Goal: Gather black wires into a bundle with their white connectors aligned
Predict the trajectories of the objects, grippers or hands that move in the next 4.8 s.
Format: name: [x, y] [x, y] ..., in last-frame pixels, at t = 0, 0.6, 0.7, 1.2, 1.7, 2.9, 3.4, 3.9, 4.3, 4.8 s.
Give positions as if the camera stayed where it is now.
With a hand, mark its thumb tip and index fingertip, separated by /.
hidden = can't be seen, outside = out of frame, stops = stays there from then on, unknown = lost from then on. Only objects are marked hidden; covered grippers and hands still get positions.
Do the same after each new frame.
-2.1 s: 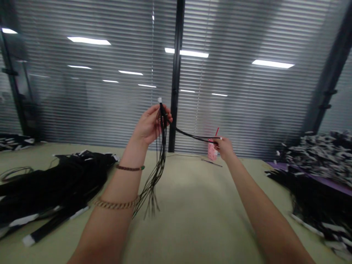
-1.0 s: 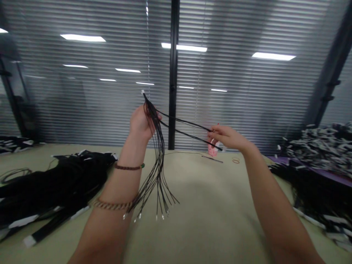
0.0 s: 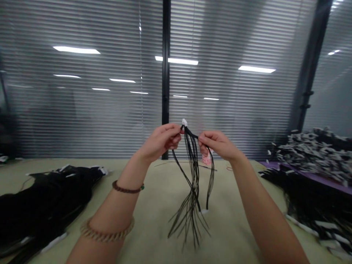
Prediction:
black wire bundle with white connectors: [192, 155] [187, 159] [188, 159] [194, 165] [178, 162] [196, 164] [173, 143] [177, 155] [164, 154] [149, 151]
left hand: [182, 130]/[183, 134] [188, 139]/[182, 143] [188, 137]/[183, 142] [192, 144]/[189, 148] [184, 149]/[181, 155] [193, 141]/[195, 136] [166, 112]/[175, 116] [168, 120]/[168, 126] [152, 115]/[153, 120] [122, 127]/[118, 122]
right hand: [200, 138]/[200, 146] [195, 144]/[192, 145] [193, 144]/[189, 146] [192, 151]/[196, 154] [204, 147]/[200, 142] [188, 156]/[188, 160] [198, 162]/[201, 164] [197, 184]/[192, 172] [199, 205]/[188, 185] [192, 203]/[181, 183]

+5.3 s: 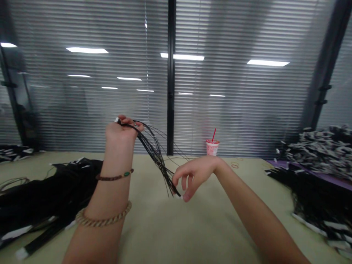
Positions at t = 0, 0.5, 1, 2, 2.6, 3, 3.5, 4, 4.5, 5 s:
black wire bundle with white connectors: [150, 147] [148, 130] [182, 149] [186, 157] [196, 154] [206, 157] [194, 155] [196, 160] [198, 167] [188, 165]
left hand: [122, 122]/[118, 117] [139, 118]/[139, 119] [189, 125]/[193, 135] [194, 134]/[197, 133] [195, 147]/[201, 135] [187, 136]/[188, 138] [195, 135]/[195, 130] [198, 149]/[204, 144] [203, 149]/[204, 158] [192, 150]/[198, 153]
right hand: [187, 203]/[176, 195] [225, 129]/[224, 134] [196, 136]/[197, 143] [204, 127]/[203, 133] [198, 132]/[200, 138] [197, 132]/[206, 142] [199, 128]/[200, 136] [197, 132]/[198, 140] [202, 129]/[204, 136] [204, 125]/[205, 129]

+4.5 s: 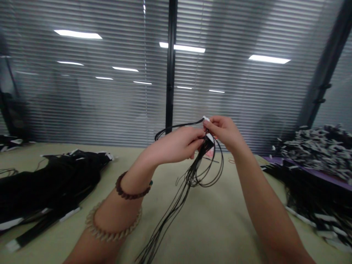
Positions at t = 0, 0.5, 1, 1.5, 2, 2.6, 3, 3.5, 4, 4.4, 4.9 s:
black wire bundle with white connectors: [198, 160] [187, 158] [195, 169] [186, 153] [191, 152] [195, 154] [190, 154] [188, 153] [185, 153] [186, 153] [188, 155]
left hand: [204, 141]/[205, 151] [192, 144]/[198, 146] [200, 157]/[201, 161] [187, 129]/[185, 132] [190, 130]/[189, 135] [191, 134]/[192, 133] [195, 138]/[186, 140] [190, 136]/[187, 140] [196, 136]/[190, 137] [193, 135]/[184, 143] [195, 134]/[193, 139]
right hand: [203, 122]/[204, 130] [206, 117]/[206, 122] [202, 123]/[201, 125] [198, 127]/[198, 128] [192, 137]/[196, 123] [197, 138]/[198, 136] [196, 142]/[194, 138] [195, 135]/[194, 139] [197, 134]/[194, 137] [198, 132]/[195, 134] [196, 152]/[196, 143]

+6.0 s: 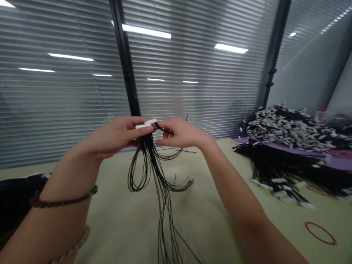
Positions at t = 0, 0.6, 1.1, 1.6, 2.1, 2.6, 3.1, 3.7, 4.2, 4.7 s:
black wire bundle with white connectors: [152, 155] [148, 153] [139, 148] [136, 149] [136, 150] [146, 151] [149, 141] [114, 231] [105, 259] [106, 263]
left hand: [155, 130]/[160, 127] [147, 123]/[151, 128] [138, 120]/[142, 126] [137, 119]/[142, 128] [138, 121]/[142, 129] [143, 120]/[149, 127] [133, 112]/[143, 116] [103, 214]/[119, 213] [99, 229]/[120, 226] [95, 236]/[114, 235]
right hand: [157, 144]/[155, 137] [156, 146]/[156, 138] [160, 140]/[160, 136] [164, 119]/[165, 117] [163, 114]/[167, 123] [155, 127]/[151, 124] [154, 131]/[151, 130] [124, 231]/[119, 243] [110, 244]/[104, 237] [109, 254]/[105, 248]

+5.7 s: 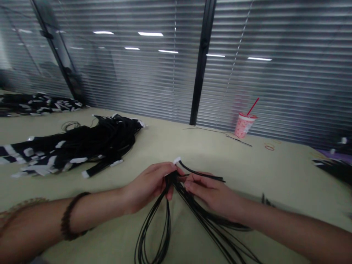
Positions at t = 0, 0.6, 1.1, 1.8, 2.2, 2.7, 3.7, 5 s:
black wire bundle with white connectors: [180, 189] [179, 190] [179, 189] [177, 180] [177, 181] [182, 196] [183, 198] [182, 200]
left hand: [176, 167]/[185, 177] [177, 166]/[177, 179] [176, 163]/[181, 171] [171, 156]/[175, 159] [173, 158]/[175, 168] [183, 173]/[187, 181] [182, 171]/[186, 184] [184, 172]/[186, 186]
right hand: [186, 185]/[183, 191] [189, 194]/[188, 196] [214, 166]/[208, 168] [277, 106]/[260, 107] [261, 111]/[255, 115] [191, 172]/[193, 180] [191, 180]/[192, 190] [191, 180]/[194, 190]

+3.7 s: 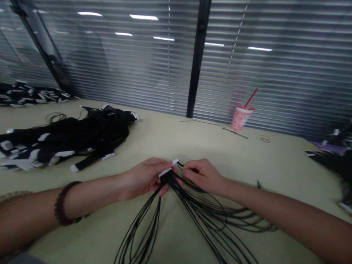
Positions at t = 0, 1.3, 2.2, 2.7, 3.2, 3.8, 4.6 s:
black wire bundle with white connectors: [177, 189] [175, 192] [175, 184] [176, 184] [175, 177] stops
left hand: [176, 163]/[180, 176] [177, 164]/[180, 178] [175, 160]/[179, 170] [173, 158]/[180, 167] [169, 154]/[176, 161] [171, 157]/[178, 165] [172, 155]/[176, 162]
right hand: [185, 172]/[186, 181] [186, 172]/[189, 181] [190, 164]/[200, 162] [196, 148]/[205, 151] [195, 159]/[204, 145] [184, 178]/[183, 181] [271, 83]/[258, 91]

